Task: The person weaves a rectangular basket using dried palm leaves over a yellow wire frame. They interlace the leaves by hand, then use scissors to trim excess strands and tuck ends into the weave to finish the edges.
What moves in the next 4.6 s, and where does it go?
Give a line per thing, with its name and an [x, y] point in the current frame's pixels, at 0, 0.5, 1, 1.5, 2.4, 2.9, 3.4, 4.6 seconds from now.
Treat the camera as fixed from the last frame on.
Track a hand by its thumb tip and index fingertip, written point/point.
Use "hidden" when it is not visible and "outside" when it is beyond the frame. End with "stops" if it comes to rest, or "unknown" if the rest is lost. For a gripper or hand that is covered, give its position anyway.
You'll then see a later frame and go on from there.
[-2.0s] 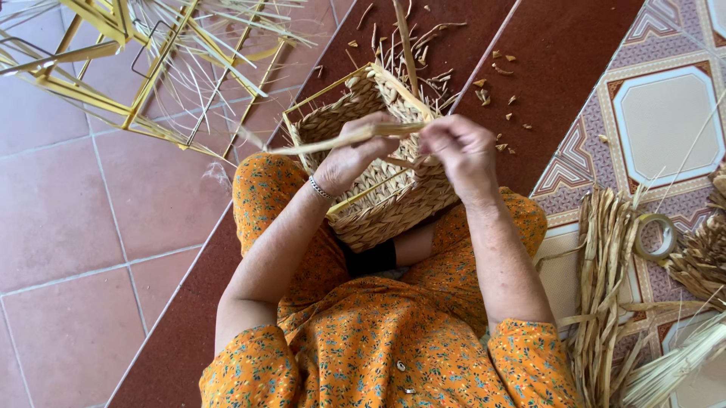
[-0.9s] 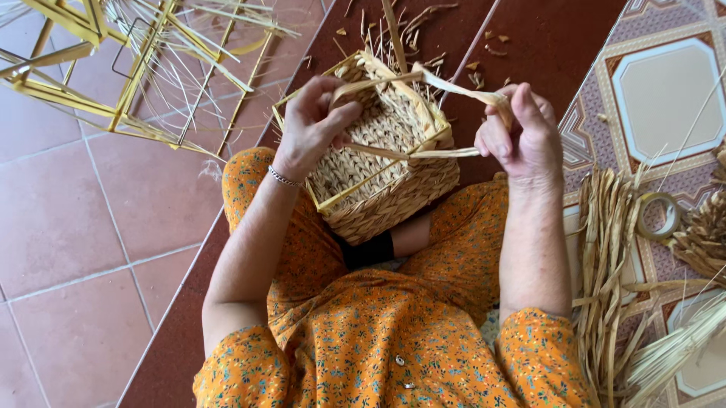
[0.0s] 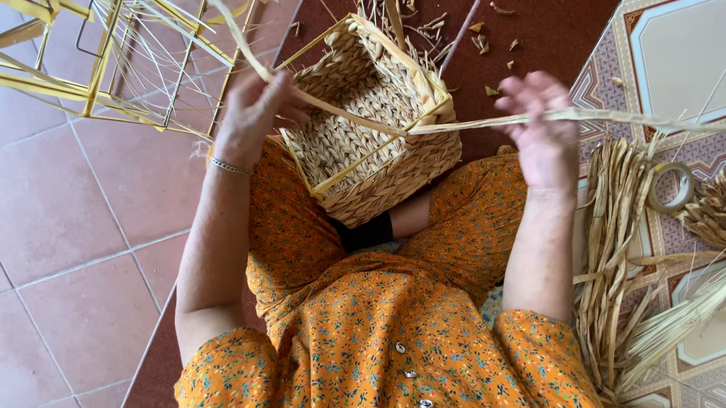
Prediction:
woven rectangular basket: [369, 122] [369, 122] [357, 126] [357, 120] [357, 115] [347, 119] [336, 116] [325, 106]
dried palm leaf strip: [533, 117] [500, 67] [338, 49] [525, 109] [466, 104] [460, 99] stops
left hand: [281, 74]/[292, 80] [438, 238]/[461, 223] [388, 92]/[391, 96] [470, 126]/[488, 68] [292, 164]/[268, 134] [295, 172]/[261, 144] [295, 172]/[261, 144] [292, 177]/[276, 147]
right hand: [532, 110]/[531, 79] [433, 109]/[431, 103] [407, 136]/[425, 122] [469, 135]/[479, 135] [423, 118]/[435, 100] [393, 154]/[398, 144] [379, 133]/[363, 118] [345, 136]/[330, 122]

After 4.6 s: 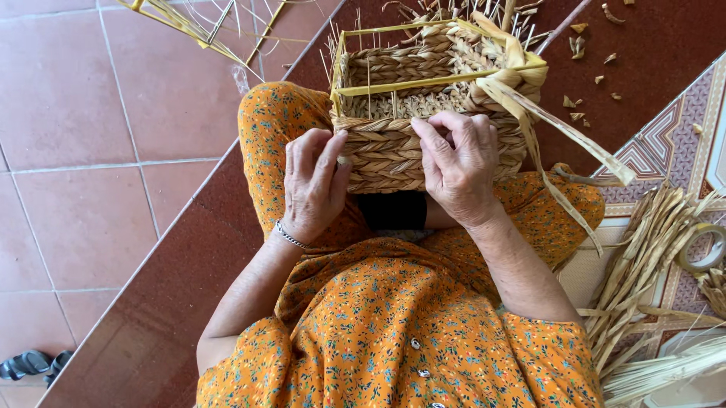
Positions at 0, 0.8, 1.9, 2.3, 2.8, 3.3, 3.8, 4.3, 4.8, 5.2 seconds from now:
woven rectangular basket: [429, 108] [430, 103] [472, 125] [476, 128] [456, 125] [446, 121] stops
black-handled scissors: hidden hidden [533, 276] [552, 279] [630, 354] [495, 220] [482, 208] [470, 195] [511, 205] [511, 205]
left hand: [347, 161]/[344, 128] [381, 160]/[387, 129] [406, 169]/[409, 164] [407, 170]/[412, 167] [405, 174]/[409, 167] [404, 166]/[404, 160] [405, 164]/[405, 158] [410, 171]/[409, 166] [382, 165]/[383, 161] [429, 156]/[431, 141]
right hand: [421, 135]/[414, 118] [420, 139]/[402, 121] [523, 293]/[535, 295] [526, 296]/[542, 292] [629, 355]/[617, 340] [479, 239]/[506, 207] [472, 227]/[493, 199] [451, 210]/[474, 179] [482, 225]/[522, 187] [485, 227]/[525, 196]

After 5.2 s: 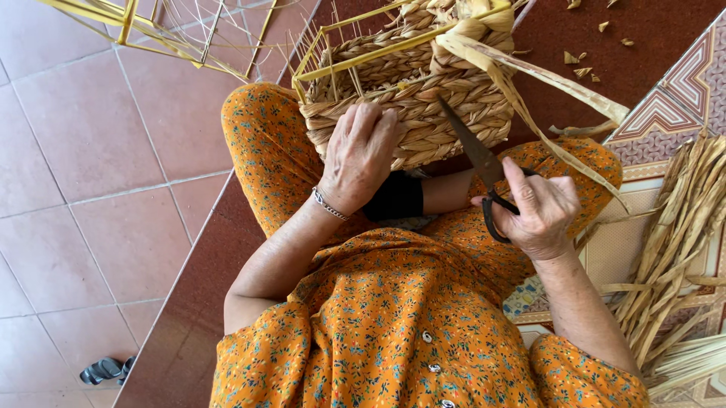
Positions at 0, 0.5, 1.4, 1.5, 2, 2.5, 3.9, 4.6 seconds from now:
woven rectangular basket: [406, 85] [405, 88] [403, 93] [403, 93] [403, 93] [395, 87] [414, 111] [413, 111]
black-handled scissors: [488, 168] [476, 175] [492, 177] [541, 198] [613, 242] [549, 258] [588, 332] [588, 332]
dried palm leaf strip: [539, 74] [539, 74] [539, 74] [539, 74] [539, 74] [539, 74] [531, 97] [604, 44]
left hand: [399, 129]/[394, 112] [394, 122]/[391, 118] [326, 132]/[324, 130] [252, 125]/[250, 126] [301, 135]/[299, 118] [309, 60]/[298, 65] [419, 65]/[419, 57] [488, 79]/[494, 37]
right hand: [473, 197]/[509, 158] [470, 201]/[492, 163] [481, 205]/[514, 163] [518, 218]/[548, 184] [592, 243]/[618, 241] [548, 239]/[574, 234] [544, 110]/[569, 86] [695, 76]/outside

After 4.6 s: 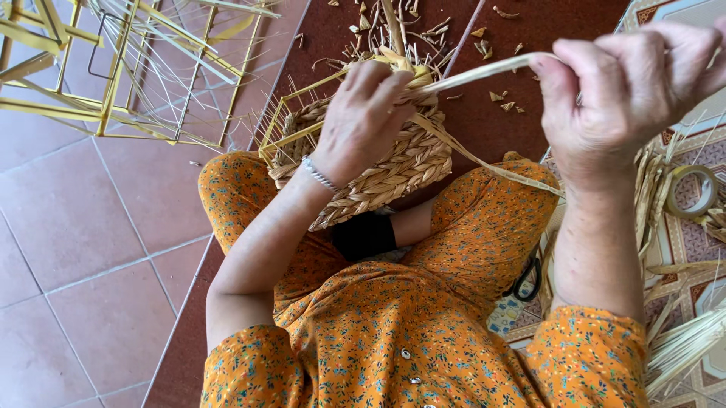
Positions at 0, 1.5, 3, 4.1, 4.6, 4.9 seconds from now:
woven rectangular basket: [357, 142] [359, 144] [353, 140] [374, 141] stops
black-handled scissors: [526, 278] [527, 265] hidden [547, 259] stops
dried palm leaf strip: [488, 70] [515, 70] [410, 117] [427, 117] [421, 115] [413, 123]
left hand: [412, 109]/[407, 77] [437, 83]/[458, 39] [384, 106]/[383, 95] [407, 105]/[417, 93] [397, 98]/[409, 87] [407, 98]/[401, 100]
right hand: [543, 79]/[560, 65] [512, 273]/[527, 264] [404, 128]/[402, 107] [421, 119]/[415, 93] [418, 121]/[412, 94] [418, 128]/[419, 109]

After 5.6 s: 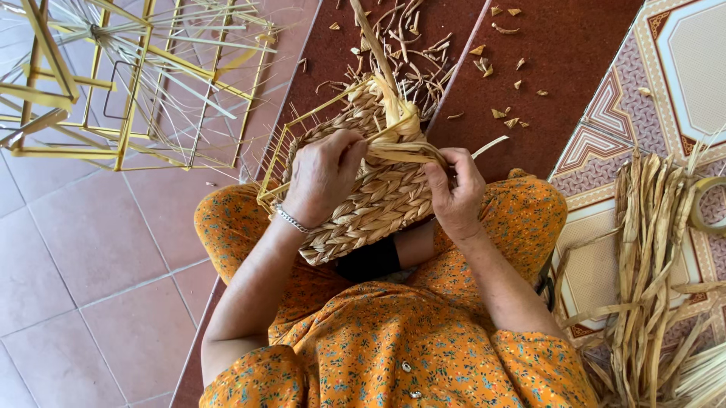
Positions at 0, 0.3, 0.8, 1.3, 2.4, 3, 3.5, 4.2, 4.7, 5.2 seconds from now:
woven rectangular basket: [357, 172] [329, 168] [322, 167] [316, 163] [317, 163] [319, 157] [316, 159] [318, 150] [386, 135] [441, 156]
black-handled scissors: [546, 281] [546, 281] [538, 284] [533, 286] [406, 200] [397, 186] [441, 188] [506, 176] [598, 119] [602, 205]
dried palm leaf strip: [411, 152] [383, 202] [383, 212] [383, 212] [355, 214] [354, 208] [343, 208] [287, 282] stops
left hand: [364, 143]/[358, 141] [338, 161]/[335, 165] [364, 251]/[346, 222] [365, 230]/[379, 202] [361, 242]/[370, 214] [363, 242]/[374, 213] [363, 241]/[364, 211] [308, 129]/[290, 158] [220, 130]/[243, 146] [305, 76]/[317, 94]
right hand: [428, 166]/[435, 160] [397, 218]/[407, 214] [499, 213]/[497, 212] [516, 299]/[531, 293] [434, 253]/[435, 181] [426, 238]/[419, 173] [447, 215]/[457, 169] [511, 197]/[496, 176] [574, 142]/[587, 105] [538, 207]/[597, 176]

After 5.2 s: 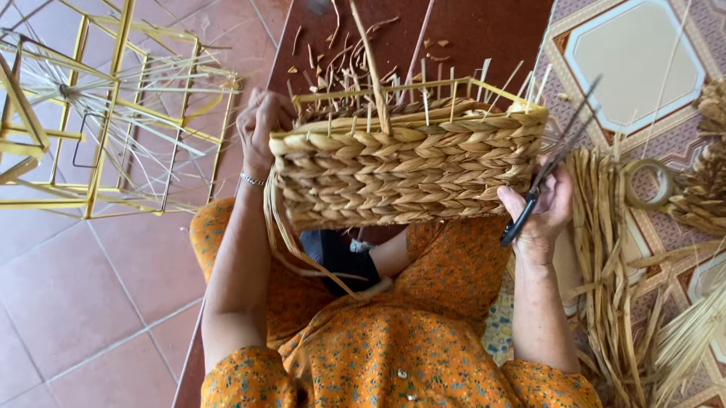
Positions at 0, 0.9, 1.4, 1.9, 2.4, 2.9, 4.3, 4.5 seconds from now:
woven rectangular basket: [406, 156] [403, 146] [393, 144] [389, 128] [391, 142] [395, 142] [370, 129] [367, 131]
black-handled scissors: [544, 170] [523, 176] [515, 175] [520, 198] [555, 222] [546, 194] [530, 166] [527, 164]
left hand: [275, 101]/[288, 117] [390, 111]/[387, 105] [400, 222]/[382, 165] [410, 198]/[374, 143] [380, 194]/[342, 138] [379, 198]/[344, 141] [387, 206]/[352, 143] [387, 207]/[353, 144]
right hand: [499, 190]/[542, 156] [484, 188]/[529, 164] [475, 183]/[519, 163] [501, 228]/[502, 193] [559, 250]/[547, 204] [542, 222]/[525, 171] [520, 194]/[530, 160] [523, 191]/[537, 161]

